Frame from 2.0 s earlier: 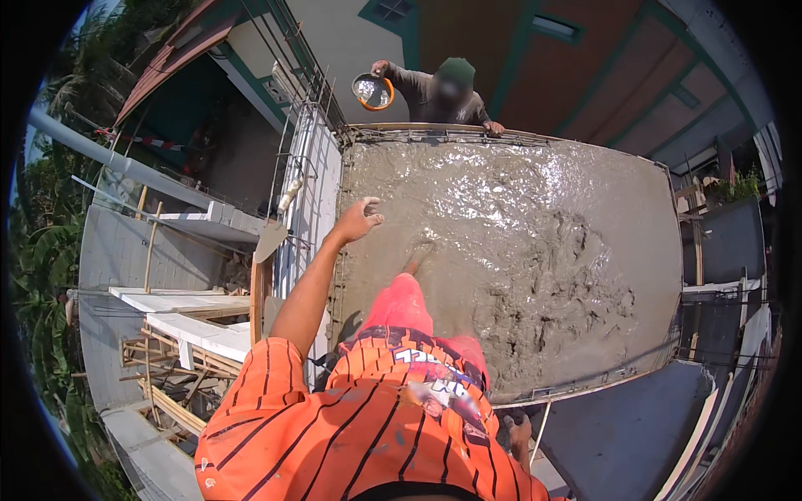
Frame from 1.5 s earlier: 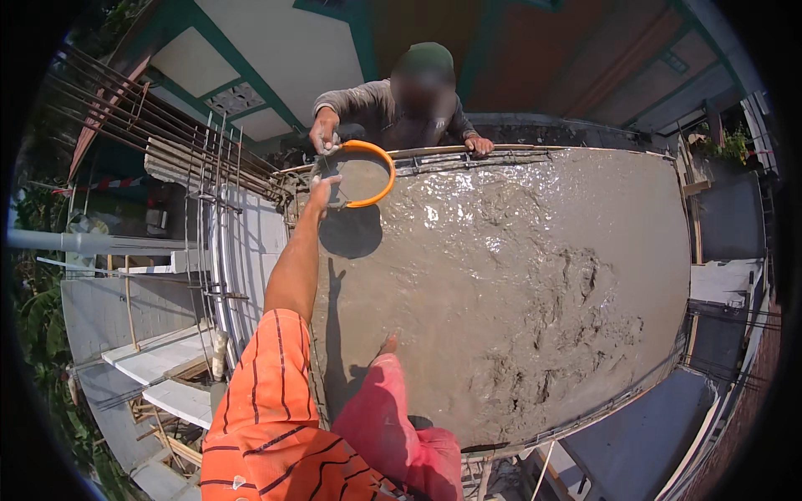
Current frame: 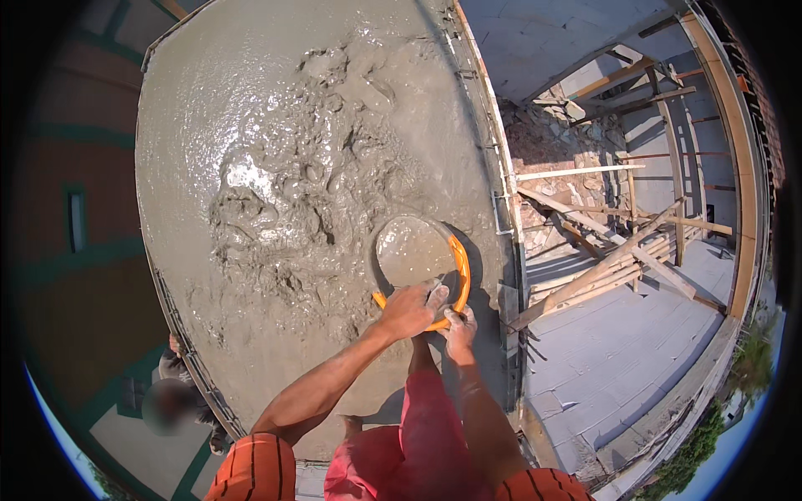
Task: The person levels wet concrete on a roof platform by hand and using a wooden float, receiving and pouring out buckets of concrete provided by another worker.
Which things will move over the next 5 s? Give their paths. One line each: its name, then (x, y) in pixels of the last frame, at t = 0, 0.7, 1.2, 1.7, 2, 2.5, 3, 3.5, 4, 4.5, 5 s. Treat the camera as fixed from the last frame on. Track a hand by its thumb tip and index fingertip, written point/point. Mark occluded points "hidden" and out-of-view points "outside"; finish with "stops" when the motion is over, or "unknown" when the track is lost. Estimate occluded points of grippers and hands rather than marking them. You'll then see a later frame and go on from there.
orange plastic bucket: (421, 269) (509, 127) (523, 16) (322, 231) (276, 394) (263, 454) stops
left hand: (444, 292)/(436, 294) (462, 65)/(470, 65) (423, 53)/(436, 48) (282, 249)/(294, 243) (270, 406)/(276, 402) (264, 465)/(264, 462) (325, 466)/(316, 457) (362, 468)/(354, 459) (366, 467)/(360, 459) (370, 463)/(362, 455) (264, 448)/(259, 447)
right hand: (449, 311)/(454, 305) (502, 97)/(512, 98) (428, 14)/(433, 19) (363, 214)/(369, 209) (344, 365)/(339, 354) (384, 377)/(382, 370) (408, 427)/(414, 406) (434, 449)/(446, 430) (440, 445)/(448, 426) (442, 444)/(445, 426) (442, 435)/(448, 420)

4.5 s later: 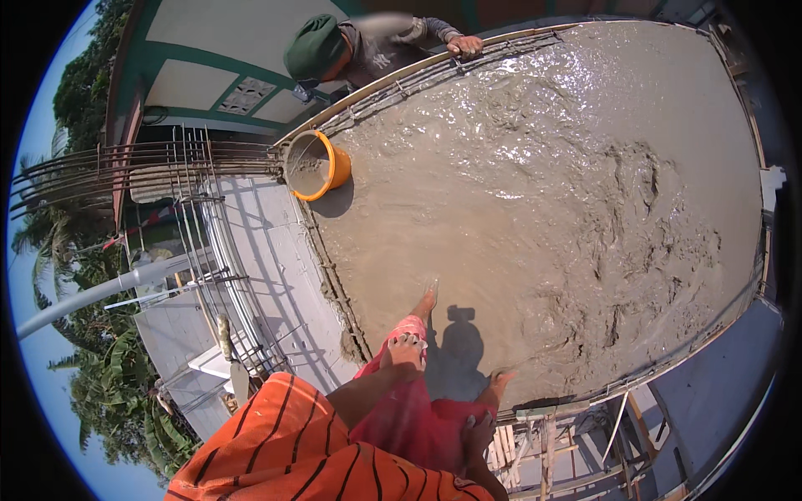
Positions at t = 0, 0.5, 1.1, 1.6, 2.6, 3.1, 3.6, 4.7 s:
orange plastic bucket: hidden (288, 79) (293, 95) (369, 150) (662, 363) (689, 369) (717, 369) (548, 255)
left hand: (425, 359)/(425, 343) (358, 187)/(348, 174) (217, 70)/(212, 73) (315, 107)/(316, 119) (679, 378)/(673, 374) (717, 366)/(716, 366) (722, 344)/(721, 342) (555, 242)/(554, 244)
right hand: (473, 418)/(491, 412) (503, 423)/(515, 420) (537, 420)/(544, 416) (531, 372)/(537, 368) (638, 381)/(637, 382) (701, 373)/(698, 375) (727, 368)/(727, 371) (571, 299)/(572, 291)

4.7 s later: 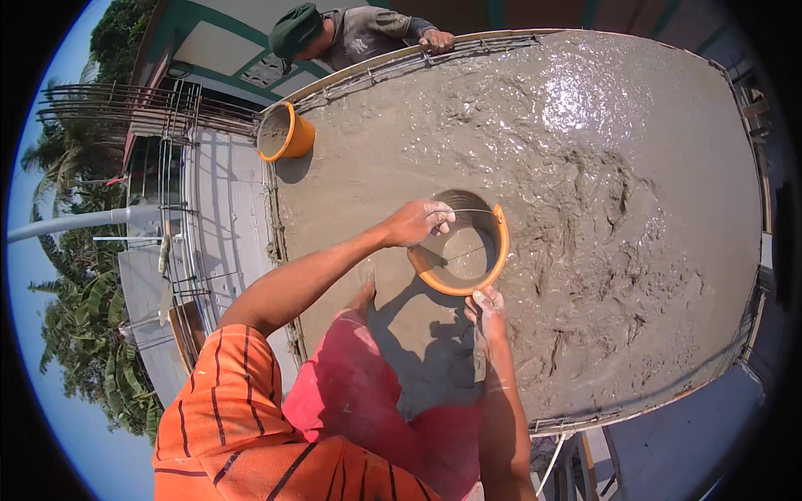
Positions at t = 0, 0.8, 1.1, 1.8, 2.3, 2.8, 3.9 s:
orange plastic bucket: (459, 243) (237, 105) (234, 112) (268, 131) stops
orange plastic bucket: hidden hidden hidden hidden (257, 68) (253, 52) (509, 395)
left hand: (446, 217)/(451, 223) (180, 109)/(190, 105) (196, 106)/(203, 102) (247, 127)/(247, 121) (252, 92)/(246, 86) (214, 32)/(216, 33) (486, 426)/(470, 422)
right hand: (477, 295)/(484, 289) (413, 317)/(421, 308) (401, 319)/(411, 310) (391, 328)/(402, 319) (393, 348)/(401, 342) (396, 383)/(406, 378) (480, 417)/(478, 412)

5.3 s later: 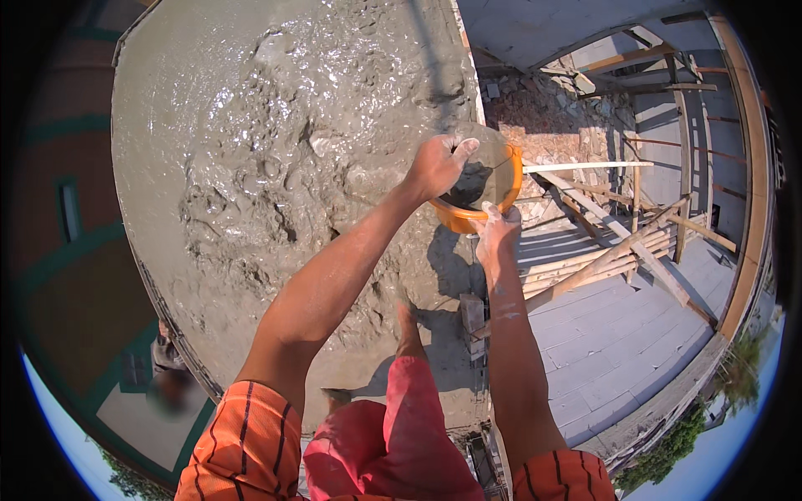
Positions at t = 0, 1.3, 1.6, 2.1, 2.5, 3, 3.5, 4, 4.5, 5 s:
orange plastic bucket: (474, 179) (331, 197) (255, 345) (229, 469) (238, 453) (244, 438) stops
left hand: (473, 141)/(464, 158) (264, 230)/(280, 225) (235, 374)/(242, 371) (227, 482)/(228, 478) (240, 470)/(239, 466) (283, 451)/(281, 446) (360, 478)/(362, 473) (395, 483)/(396, 481) (395, 463)/(397, 460) (288, 450)/(287, 446)
right hand: (487, 202)/(494, 200) (338, 216)/(343, 197) (277, 339)/(280, 332) (282, 411)/(278, 403) (291, 400)/(286, 393) (307, 415)/(305, 408) (335, 441)/(337, 430) (413, 371)/(414, 362) (331, 327)/(329, 315) (358, 395)/(356, 386)

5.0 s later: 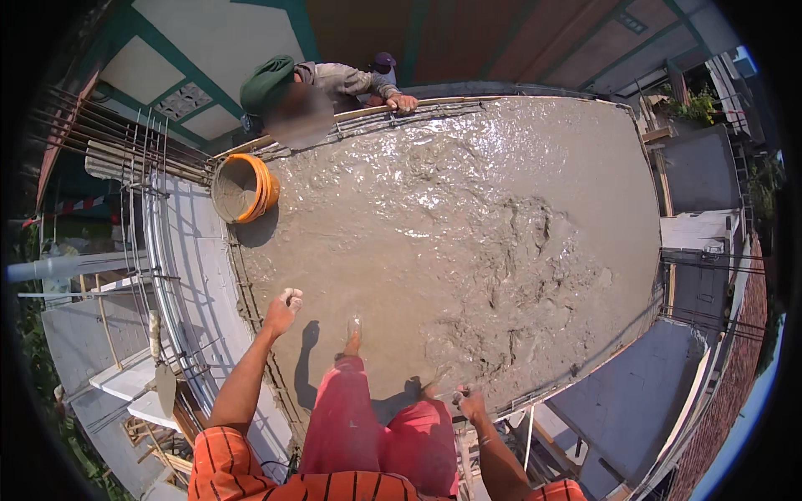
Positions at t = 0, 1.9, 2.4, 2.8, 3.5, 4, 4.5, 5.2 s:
orange plastic bucket: hidden (398, 325) (487, 397) (498, 398) (548, 395) (563, 379) (554, 360) (342, 204)
left hand: (297, 301)/(298, 297) (396, 341)/(384, 346) (501, 430)/(492, 422) (526, 420)/(523, 412) (582, 381)/(573, 379) (561, 336)/(556, 346) (540, 325)/(538, 334) (337, 202)/(337, 203)
right hand: (454, 394)/(457, 389) (419, 387)/(414, 386) (455, 416)/(455, 417) (490, 405)/(486, 406) (563, 399)/(561, 402) (570, 365)/(572, 369) (556, 362)/(561, 365) (410, 368)/(413, 363)

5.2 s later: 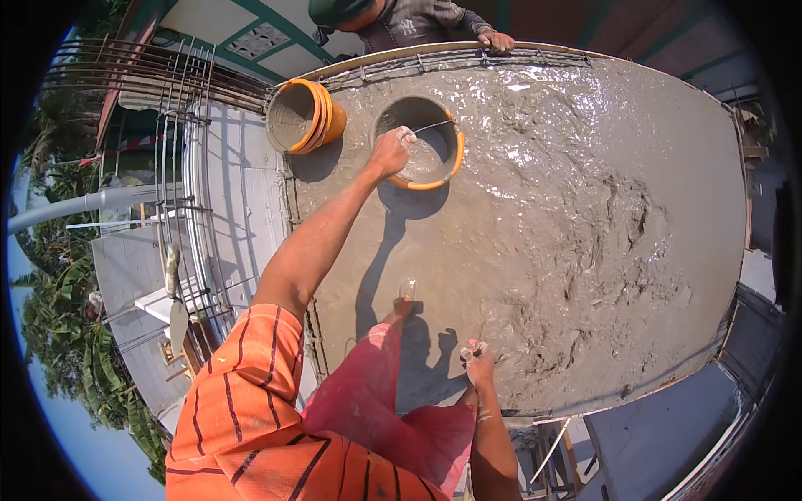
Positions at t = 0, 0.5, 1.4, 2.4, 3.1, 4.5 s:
orange plastic bucket: (417, 143) (380, 102) (374, 101) stops
orange plastic bucket: hidden (326, 48) (290, 30) (496, 361) (577, 379) (418, 209)
left hand: (409, 138)/(409, 140) (369, 115)/(363, 104) (236, 1)/(241, 1) (484, 377)/(463, 380) (578, 349)/(568, 357) (379, 208)/(383, 215)
right hand: (464, 350)/(469, 344) (462, 409)/(467, 404) (476, 420)/(480, 416) (472, 388)/(474, 387) (566, 384)/(568, 389) (440, 256)/(452, 249)

